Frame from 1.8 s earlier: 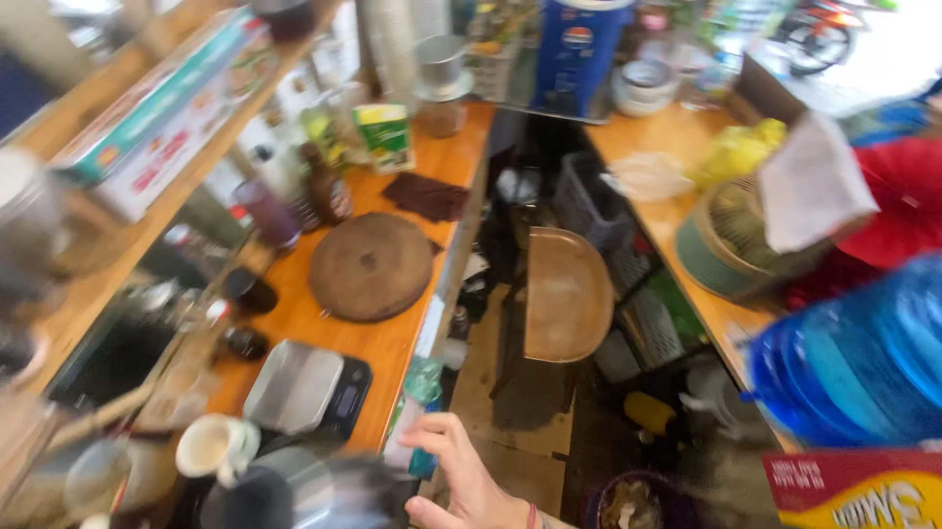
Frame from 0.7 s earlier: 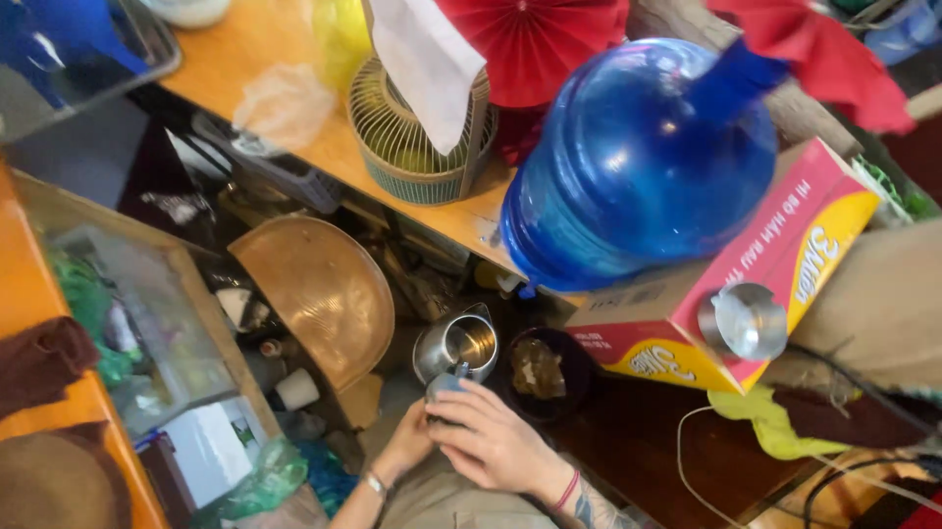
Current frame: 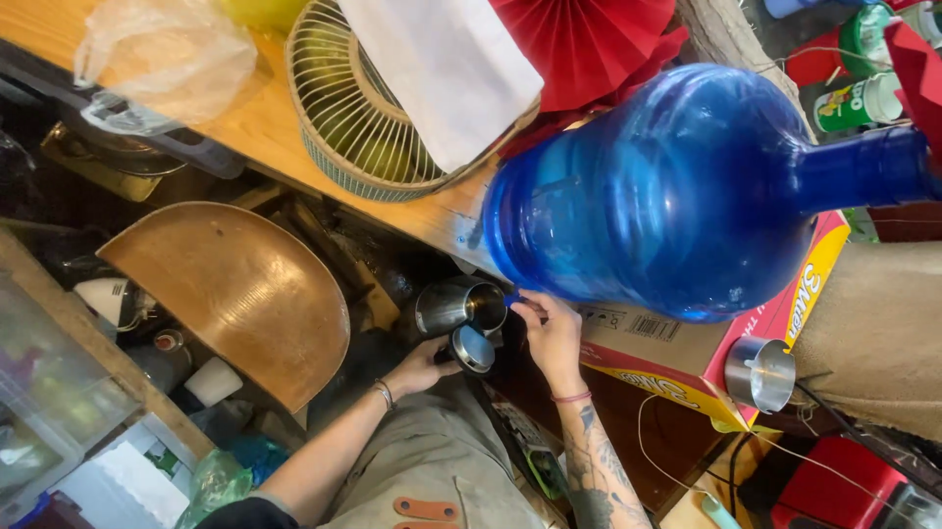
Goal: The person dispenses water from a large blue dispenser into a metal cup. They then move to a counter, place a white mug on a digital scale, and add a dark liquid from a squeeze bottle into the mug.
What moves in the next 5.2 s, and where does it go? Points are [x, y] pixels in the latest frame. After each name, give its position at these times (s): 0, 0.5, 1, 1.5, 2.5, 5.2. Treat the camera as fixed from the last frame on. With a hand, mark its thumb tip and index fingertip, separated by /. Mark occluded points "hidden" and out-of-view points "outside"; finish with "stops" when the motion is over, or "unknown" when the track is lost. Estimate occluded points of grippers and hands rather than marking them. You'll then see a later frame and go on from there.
right hand: [512, 303]/[520, 291] [514, 303]/[519, 296] [514, 303]/[519, 296] [517, 302]/[519, 294] [516, 302]/[518, 294] [515, 283]/[515, 282]

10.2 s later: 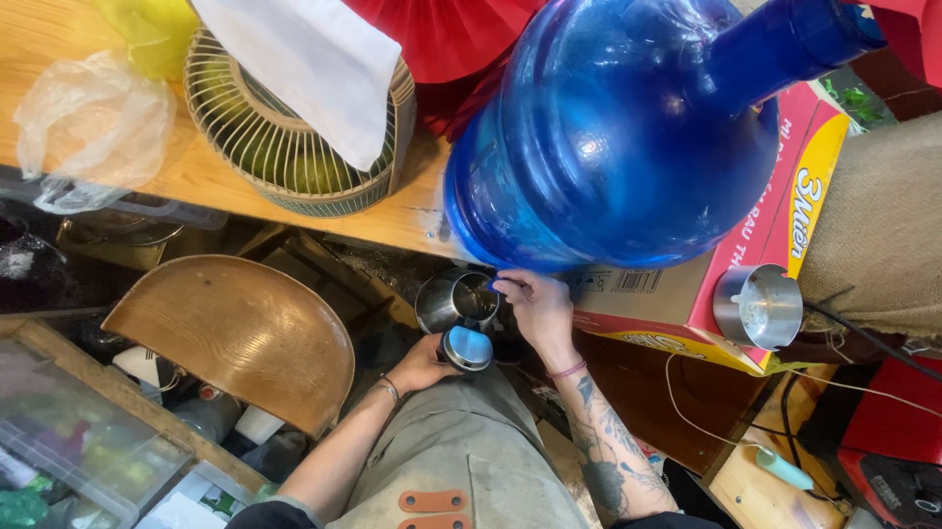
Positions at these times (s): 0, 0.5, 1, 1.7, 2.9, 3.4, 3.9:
left hand: [476, 370]/[471, 351] [473, 372]/[468, 353] [469, 372]/[467, 352] [466, 372]/[470, 344] [482, 356]/[482, 333] [481, 357]/[486, 329] [485, 358]/[489, 345]

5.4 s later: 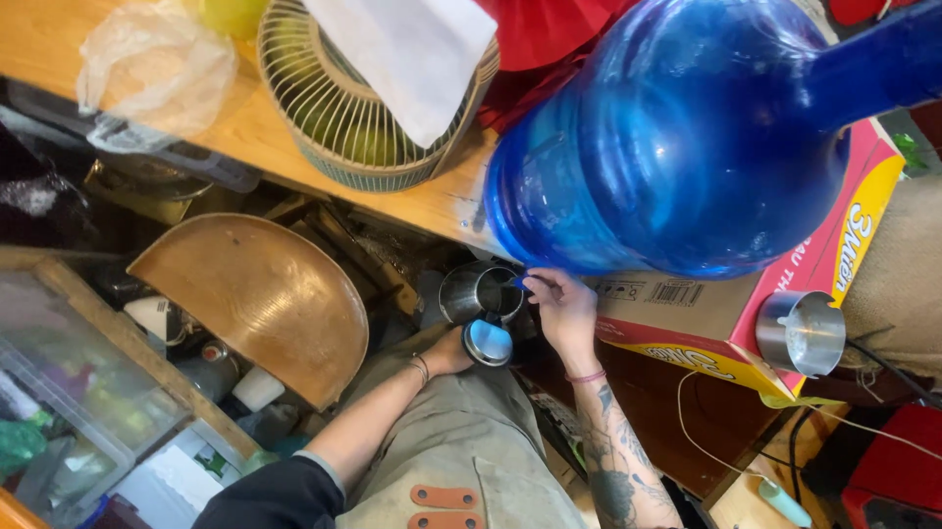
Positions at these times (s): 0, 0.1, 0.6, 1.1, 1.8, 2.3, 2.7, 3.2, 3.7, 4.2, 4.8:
left hand: [500, 346]/[490, 345] [500, 344]/[488, 351] [492, 352]/[483, 362] [495, 346]/[480, 360] [493, 354]/[478, 359] [490, 355]/[479, 355] [495, 351]/[484, 351] stops

